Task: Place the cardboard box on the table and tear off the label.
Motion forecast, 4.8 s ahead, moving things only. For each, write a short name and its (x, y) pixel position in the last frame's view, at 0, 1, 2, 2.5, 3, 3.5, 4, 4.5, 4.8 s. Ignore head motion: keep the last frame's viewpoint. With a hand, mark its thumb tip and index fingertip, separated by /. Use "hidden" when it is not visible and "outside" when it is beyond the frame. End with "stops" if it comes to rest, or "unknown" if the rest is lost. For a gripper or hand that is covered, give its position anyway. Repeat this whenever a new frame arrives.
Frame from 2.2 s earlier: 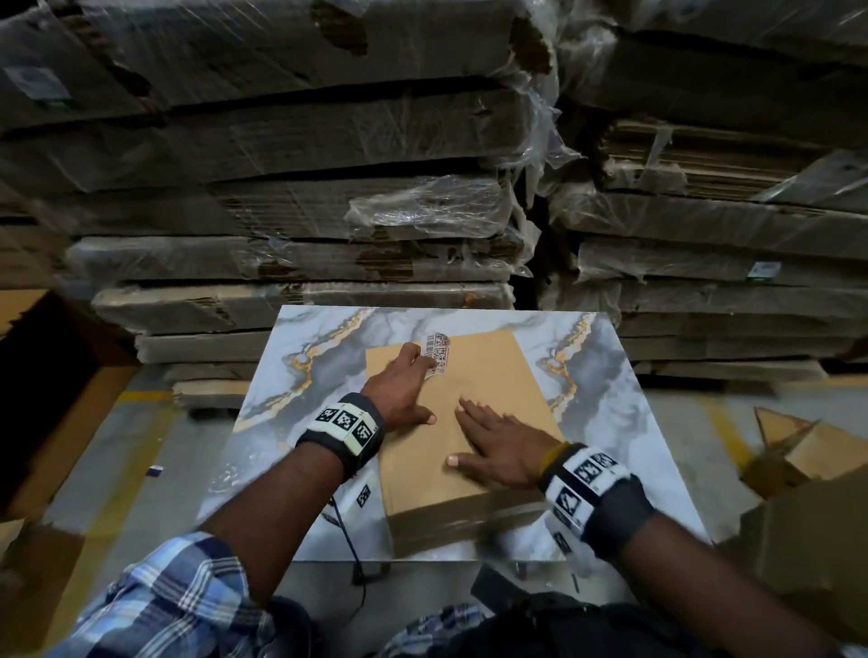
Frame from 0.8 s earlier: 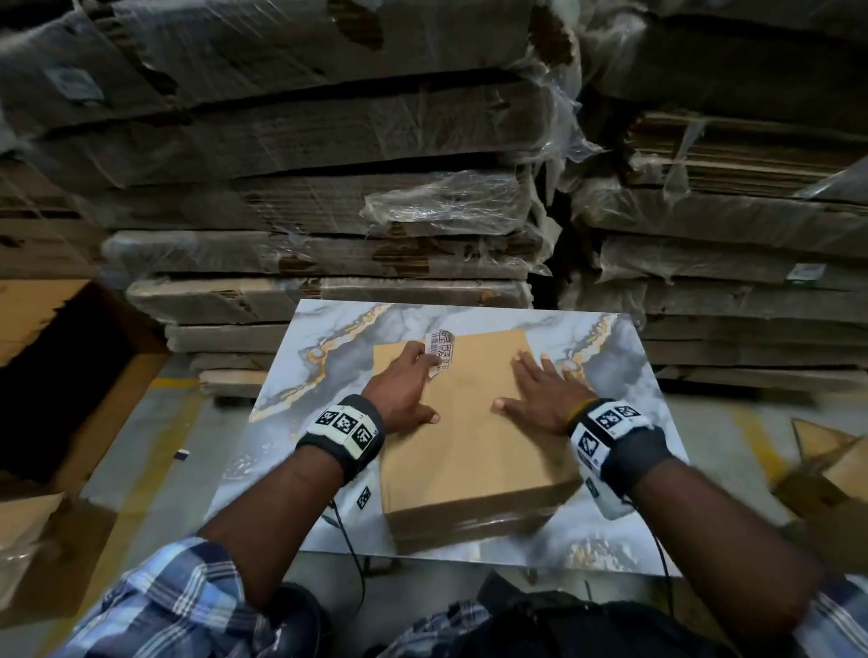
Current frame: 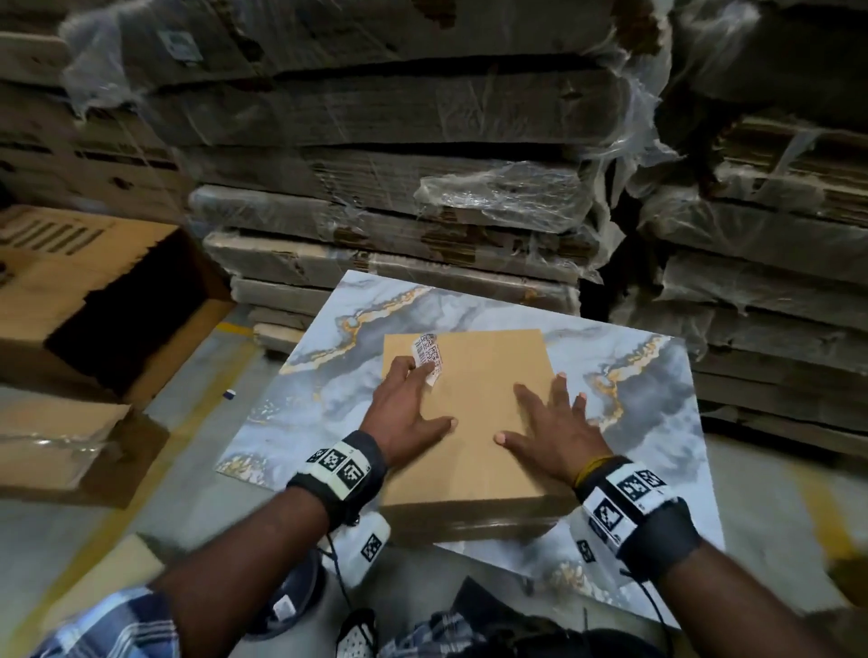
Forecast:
plain brown cardboard box: (472, 427) (272, 475) (5, 644) (62, 606) (57, 620) stops
white barcode label: (427, 355) (177, 446) outside outside (40, 611) (173, 598) (240, 595) (264, 587) (277, 581)
left hand: (454, 421)/(429, 364) (230, 493)/(182, 447) outside (17, 647)/outside (43, 633)/(38, 621) (169, 611)/(166, 606) (233, 604)/(230, 595) (254, 618)/(253, 608) (265, 617)/(264, 604)
right hand: (496, 436)/(518, 384) (256, 507)/(282, 442) outside (44, 631)/(50, 586) (69, 600)/(80, 596) (196, 599)/(200, 597) (256, 597)/(254, 598) (277, 596)/(270, 600) (274, 591)/(280, 594)

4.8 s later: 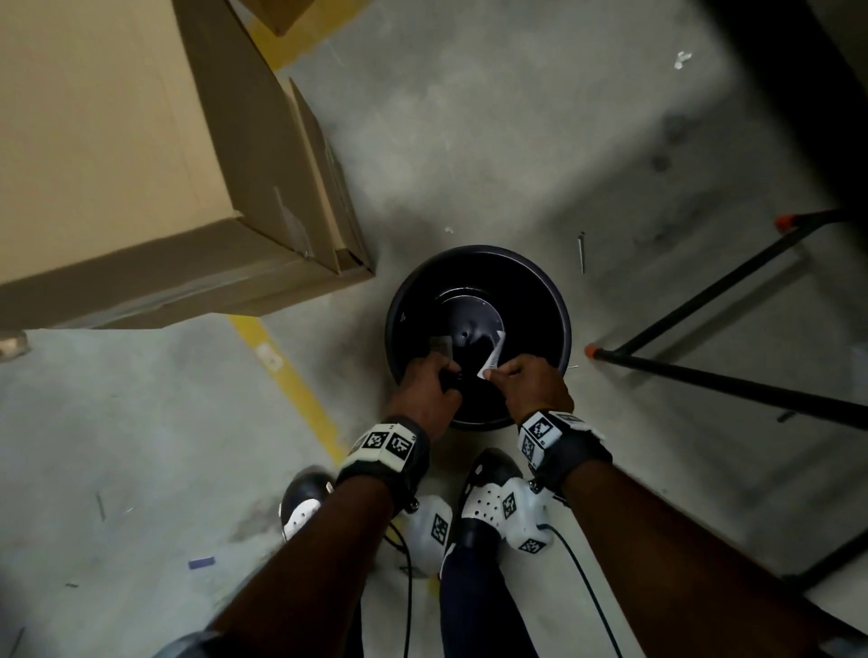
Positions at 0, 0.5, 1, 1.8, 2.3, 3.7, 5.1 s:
left hand: (454, 396)/(458, 373) (465, 387)/(469, 369) (459, 380)/(461, 363) outside unknown
right hand: (483, 366)/(489, 378) (490, 359)/(494, 370) (511, 366)/(497, 361) outside unknown

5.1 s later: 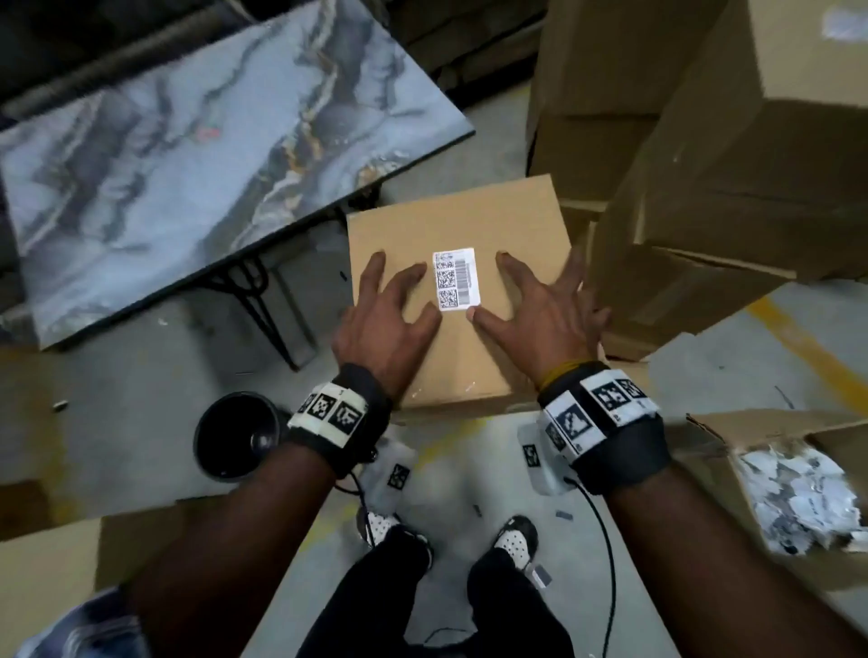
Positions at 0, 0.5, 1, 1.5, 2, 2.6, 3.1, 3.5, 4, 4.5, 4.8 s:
brown cardboard box with barcode sticker: (464, 292) (99, 201) (57, 139) (123, 64) (136, 74) (145, 76) stops
left hand: (432, 305)/(419, 263) (85, 204)/(64, 161) (40, 155)/(21, 122) (99, 72)/(82, 52) (113, 91)/(78, 41) (111, 92)/(79, 45) (109, 91)/(77, 41) stops
right hand: (471, 308)/(504, 251) (149, 211)/(186, 132) (97, 143)/(109, 71) (139, 57)/(144, 11) (123, 36)/(109, 21) (125, 44)/(106, 29) stops

